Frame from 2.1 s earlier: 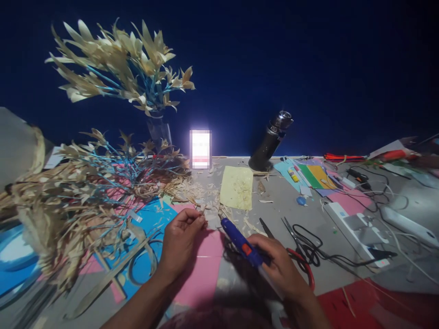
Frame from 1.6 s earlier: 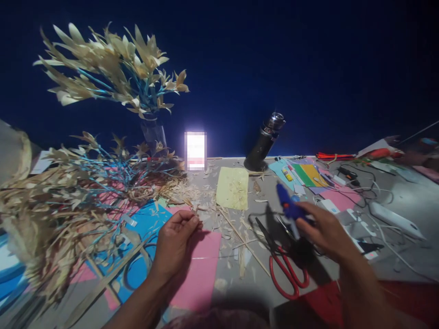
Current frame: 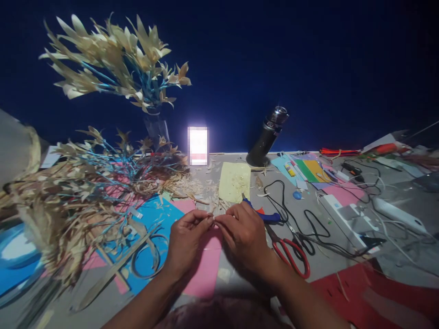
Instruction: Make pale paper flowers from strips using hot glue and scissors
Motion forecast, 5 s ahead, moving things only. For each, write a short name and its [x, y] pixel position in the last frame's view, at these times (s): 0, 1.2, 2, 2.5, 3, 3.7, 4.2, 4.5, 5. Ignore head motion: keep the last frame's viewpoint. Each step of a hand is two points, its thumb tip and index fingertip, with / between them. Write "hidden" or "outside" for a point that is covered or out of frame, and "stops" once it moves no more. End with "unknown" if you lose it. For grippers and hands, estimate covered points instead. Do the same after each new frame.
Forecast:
small pale paper flower: [213, 219] [218, 221] [217, 223] [219, 230] [217, 230] [216, 224] [219, 225] [223, 228] [234, 227]
left hand: [216, 219]/[210, 218] [223, 224]/[219, 224] [216, 224]/[212, 223] [218, 232]/[219, 232] [217, 231]/[220, 232] [218, 222]/[212, 229] [216, 228]/[215, 229] [217, 231]/[220, 232] [218, 224]/[217, 216]
right hand: [219, 219]/[218, 224] [219, 213]/[221, 218] [220, 223]/[223, 220] [217, 230]/[220, 230] [217, 231]/[221, 230] [219, 226]/[219, 230] [225, 224]/[222, 223] [226, 221]/[227, 228] [236, 218]/[236, 224]

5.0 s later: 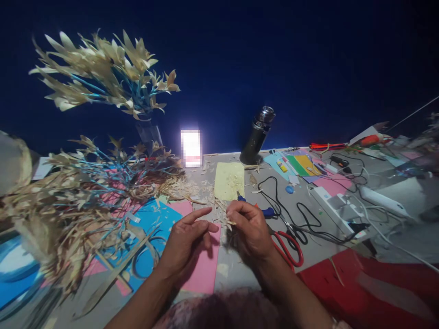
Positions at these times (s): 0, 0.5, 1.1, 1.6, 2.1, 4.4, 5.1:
small pale paper flower: [227, 222] [219, 226] [209, 240] [204, 244] [198, 239] hidden hidden
left hand: [213, 221]/[212, 214] [209, 226]/[213, 225] [207, 237]/[209, 245] [206, 236]/[205, 239] [198, 230]/[196, 234] unknown
right hand: [229, 213]/[229, 220] [221, 218]/[222, 223] [208, 232]/[207, 234] [204, 236]/[207, 242] [202, 244]/[205, 248] [209, 163]/[210, 162] [211, 150]/[208, 152]

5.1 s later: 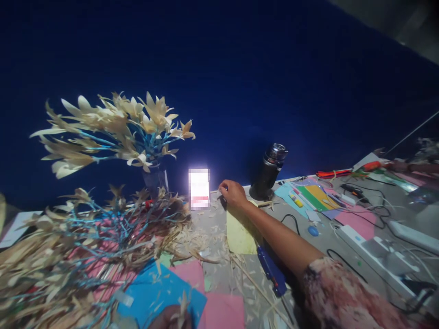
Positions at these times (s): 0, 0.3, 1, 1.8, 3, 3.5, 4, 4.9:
small pale paper flower: hidden [180, 301] outside [195, 311] outside outside outside [222, 326]
small pale paper petal: [219, 190] [226, 222] [218, 327] hidden hidden hidden hidden hidden
right hand: [222, 188]/[218, 190] [227, 213]/[224, 217] [225, 325]/[222, 328] outside/[201, 326] outside/[202, 319] outside [233, 321]/[224, 324] [233, 322]/[236, 327]

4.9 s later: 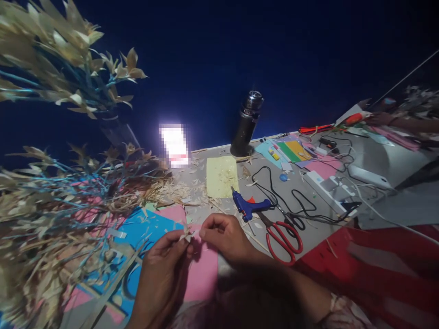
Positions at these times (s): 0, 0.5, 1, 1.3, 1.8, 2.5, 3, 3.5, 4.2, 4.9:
blue hot glue gun: [246, 207] [244, 206] [237, 227] [226, 241] [227, 240] [228, 236] [244, 198] [247, 204] stops
small pale paper flower: [187, 236] [188, 222] [187, 223] [194, 231] [192, 236] [191, 236] [189, 225] [186, 223] [193, 231] [197, 225]
left hand: [195, 238]/[188, 236] [194, 222]/[185, 222] [187, 223]/[181, 220] [186, 228]/[188, 227] [186, 231]/[187, 231] [185, 231]/[185, 231] [194, 228]/[183, 228] [198, 229]/[187, 228] [199, 232]/[193, 231] [204, 232]/[203, 242]
right hand: [198, 234]/[202, 238] [257, 212]/[246, 201] [250, 238]/[237, 225] [247, 253]/[226, 242] [249, 250]/[228, 239] [249, 246]/[228, 237] [254, 201]/[243, 194] [262, 206]/[245, 197] [204, 232]/[200, 232] [205, 219]/[206, 223]

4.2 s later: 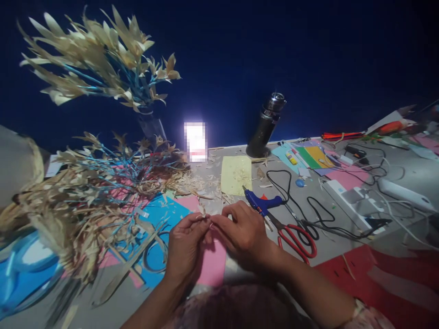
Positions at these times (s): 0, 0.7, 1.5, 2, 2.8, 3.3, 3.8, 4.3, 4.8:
left hand: [213, 220]/[207, 219] [218, 220]/[216, 229] [219, 222]/[216, 228] [219, 223]/[217, 229] [219, 226]/[216, 230] [218, 224]/[214, 226] [215, 222]/[214, 228] [206, 225]/[209, 224] [206, 225]/[208, 226]
right hand: [217, 220]/[214, 221] [219, 209]/[220, 213] [217, 213]/[215, 215] [217, 212]/[216, 216] [213, 215]/[215, 216] [213, 216]/[215, 216] [216, 217]/[217, 217] [219, 226]/[218, 229] [218, 226]/[216, 229]

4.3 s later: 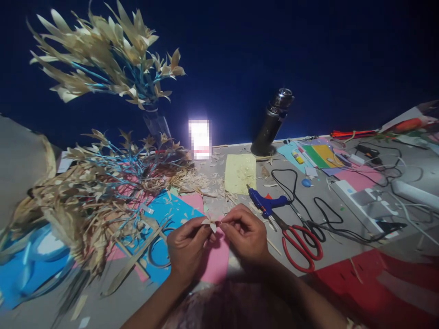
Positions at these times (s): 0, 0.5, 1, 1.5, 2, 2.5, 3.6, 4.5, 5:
small pale paper flower: [213, 225] [212, 224] [206, 220] [216, 217] [213, 217] [213, 217] [211, 224] [214, 226] [216, 216]

